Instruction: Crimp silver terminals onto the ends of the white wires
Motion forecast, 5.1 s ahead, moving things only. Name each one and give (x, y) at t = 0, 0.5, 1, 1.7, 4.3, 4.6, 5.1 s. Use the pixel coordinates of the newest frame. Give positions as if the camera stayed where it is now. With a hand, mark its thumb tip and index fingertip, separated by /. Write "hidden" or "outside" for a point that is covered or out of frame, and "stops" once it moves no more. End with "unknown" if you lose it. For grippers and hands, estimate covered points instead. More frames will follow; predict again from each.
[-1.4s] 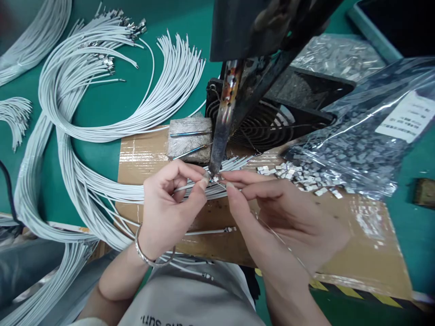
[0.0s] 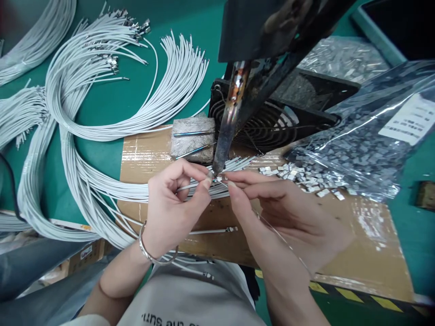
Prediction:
white cable: hidden hidden hidden hidden (138, 213) (170, 216) (204, 238)
thin solder wire: (275, 231) (274, 231) (274, 231) (271, 226) hidden (394, 269) (410, 286)
left hand: (210, 184)/(207, 188) (210, 183)/(207, 186) (211, 183)/(208, 188) (209, 183)/(208, 188) (145, 211)/(148, 215) (161, 217)/(167, 215) (195, 235)/(212, 229)
right hand: (229, 189)/(236, 197) (230, 188)/(235, 199) (231, 186)/(234, 198) (231, 188)/(233, 197) (366, 205)/(312, 206) (351, 204)/(308, 210) (372, 211)/(308, 210)

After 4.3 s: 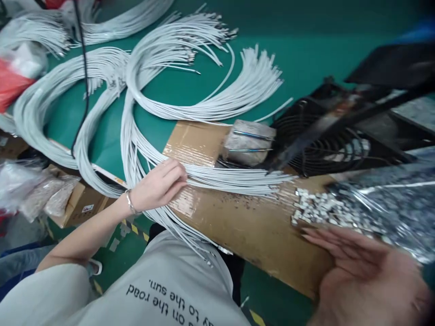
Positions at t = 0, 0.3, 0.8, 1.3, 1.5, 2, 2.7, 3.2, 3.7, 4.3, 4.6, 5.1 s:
white cable: (178, 181) (204, 195) (234, 221) (229, 210) (230, 209) (227, 210) (229, 214) (233, 221) (231, 208) (234, 209) (234, 209) (230, 215)
thin solder wire: hidden (421, 309) (433, 325) (315, 250) (302, 247) (318, 241) (299, 248) (406, 265) (299, 240) (309, 246) (308, 246) (316, 274)
left hand: (186, 182)/(186, 186) (197, 192)/(200, 193) (226, 216)/(243, 218) (254, 212)/(244, 214) (255, 213)/(245, 215) (250, 214)/(240, 216) (249, 219)/(241, 224) (256, 225)/(252, 234) (253, 208)/(244, 211) (251, 214)/(241, 214) (253, 214)/(242, 215) (243, 215)/(243, 224)
right hand: (408, 254)/(344, 238) (397, 243)/(343, 237) (419, 254)/(344, 237) (276, 221)/(272, 216) (252, 211)/(254, 208) (278, 212)/(275, 215) (260, 222)/(262, 220) outside/(358, 240) (263, 214)/(260, 209) (264, 217)/(265, 214) (262, 217)/(266, 212) (262, 224)/(257, 232)

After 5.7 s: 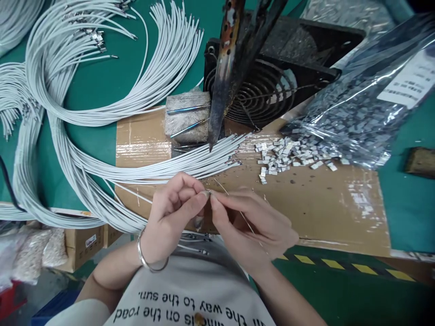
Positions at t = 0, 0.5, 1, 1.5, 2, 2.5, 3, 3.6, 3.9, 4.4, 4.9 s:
thin solder wire: (246, 222) (273, 219) (303, 223) (327, 226) (271, 212) (265, 215) (269, 215) (265, 217) (263, 219) (254, 225) (269, 225)
small silver terminal: hidden hidden hidden (259, 173) (219, 195) (216, 197) (223, 192) (218, 196) (215, 197) (212, 193) (210, 189)
right hand: (211, 198)/(206, 198) (230, 184)/(220, 207) (257, 186)/(248, 206) (258, 180)/(256, 182) (221, 192)/(219, 191) (218, 194)/(214, 194) (228, 191)/(224, 188) (222, 195)/(220, 194) (220, 195)/(215, 194) (218, 198)/(212, 199) (227, 192)/(224, 192)

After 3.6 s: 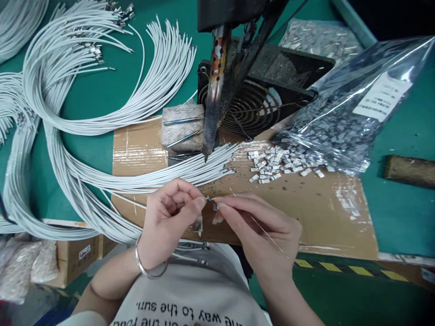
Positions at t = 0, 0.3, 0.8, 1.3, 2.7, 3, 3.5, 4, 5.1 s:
white cable: (182, 207) (182, 208) (184, 209) (182, 207) (183, 200) (180, 189) (181, 180) (181, 177) (179, 177)
thin solder wire: (260, 226) (258, 228) (250, 234) (264, 234) (260, 211) (272, 222) (258, 207) (262, 202) (263, 203)
small silver terminal: (215, 206) (212, 207) (209, 202) (206, 198) (216, 189) (209, 176) (209, 165) (210, 161) (210, 160)
left hand: (206, 195)/(202, 204) (204, 196)/(202, 204) (207, 196)/(202, 207) (204, 194)/(200, 203) (205, 190)/(199, 195) (204, 180)/(196, 183) (203, 169)/(197, 172) (203, 165)/(199, 169) (201, 164)/(198, 168)
right hand: (218, 204)/(216, 204) (216, 204)/(212, 204) (215, 207)/(209, 208) (223, 201)/(220, 201) (251, 191)/(236, 168) (245, 187)/(246, 206) (223, 181)/(230, 189) (225, 175)/(231, 184) (226, 173)/(230, 185)

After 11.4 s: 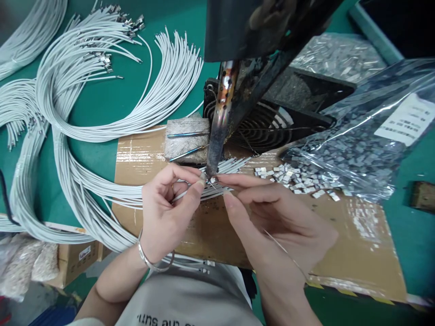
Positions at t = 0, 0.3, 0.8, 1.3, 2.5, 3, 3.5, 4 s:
thin solder wire: (266, 232) (266, 231) (266, 232) (267, 232) (265, 229) (264, 230) (258, 224) (259, 229)
right hand: (226, 190)/(231, 208) (225, 191)/(230, 207) (225, 191)/(231, 206) (226, 191)/(230, 206) (224, 193)/(229, 205) (223, 193)/(227, 203) (220, 196)/(224, 199) (221, 195)/(222, 200)

